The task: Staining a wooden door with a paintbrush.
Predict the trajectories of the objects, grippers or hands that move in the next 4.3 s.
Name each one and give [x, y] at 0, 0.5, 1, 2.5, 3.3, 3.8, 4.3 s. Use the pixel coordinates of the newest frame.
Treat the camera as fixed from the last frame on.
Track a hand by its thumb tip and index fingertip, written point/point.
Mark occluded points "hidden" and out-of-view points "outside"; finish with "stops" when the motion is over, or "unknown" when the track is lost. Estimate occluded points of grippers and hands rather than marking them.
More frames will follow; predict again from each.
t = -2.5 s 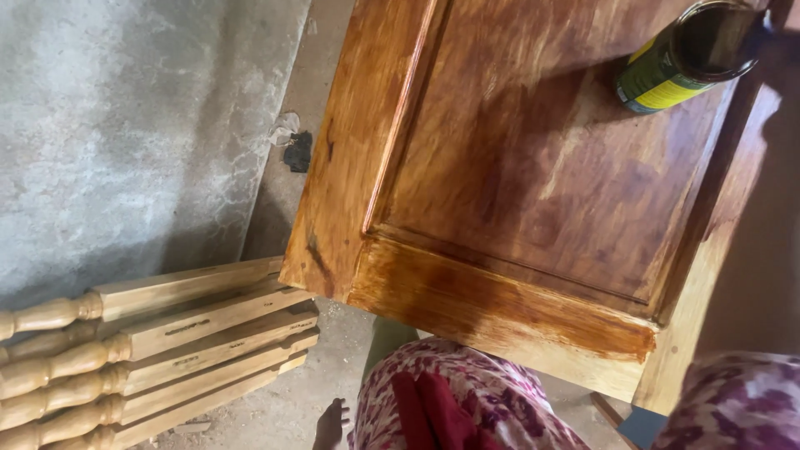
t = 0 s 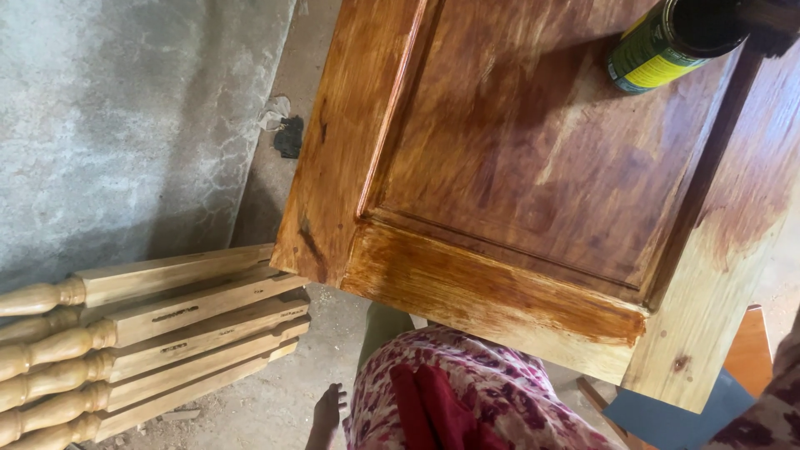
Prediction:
paintbrush with blue and yellow handle: hidden hidden [709, 292] [522, 344] [651, 376] [453, 323] [658, 387]
left hand: [333, 381]/[344, 382] [333, 370]/[343, 367] [312, 333]/[321, 334] [311, 305]/[317, 312] [308, 307]/[313, 311] stops

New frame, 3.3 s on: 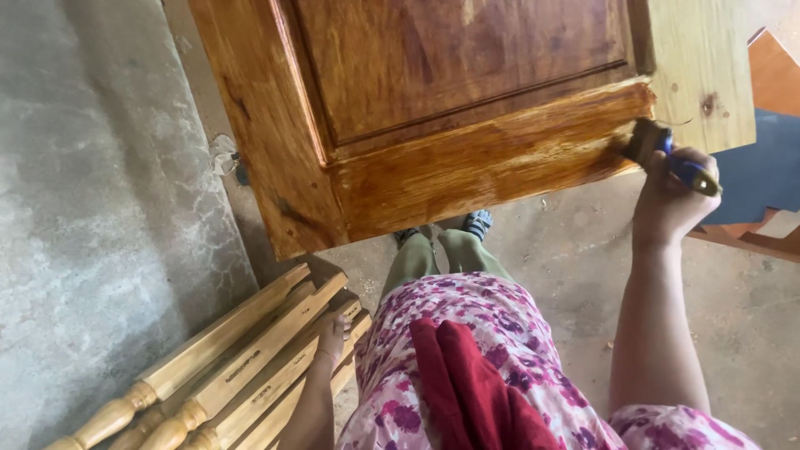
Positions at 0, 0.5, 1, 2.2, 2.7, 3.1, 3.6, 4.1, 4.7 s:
paintbrush with blue and yellow handle: [669, 153] [466, 218] [680, 155] [472, 254] [698, 187] [651, 199] [440, 227] [478, 162] [622, 156]
right hand: [649, 151]/[662, 157] [466, 221]/[466, 217] [665, 154]/[675, 166] [469, 260]/[468, 257] [687, 185]/[703, 188] [644, 190]/[650, 196] [444, 228]/[435, 228] [468, 164]/[474, 164] [620, 154]/[639, 146]

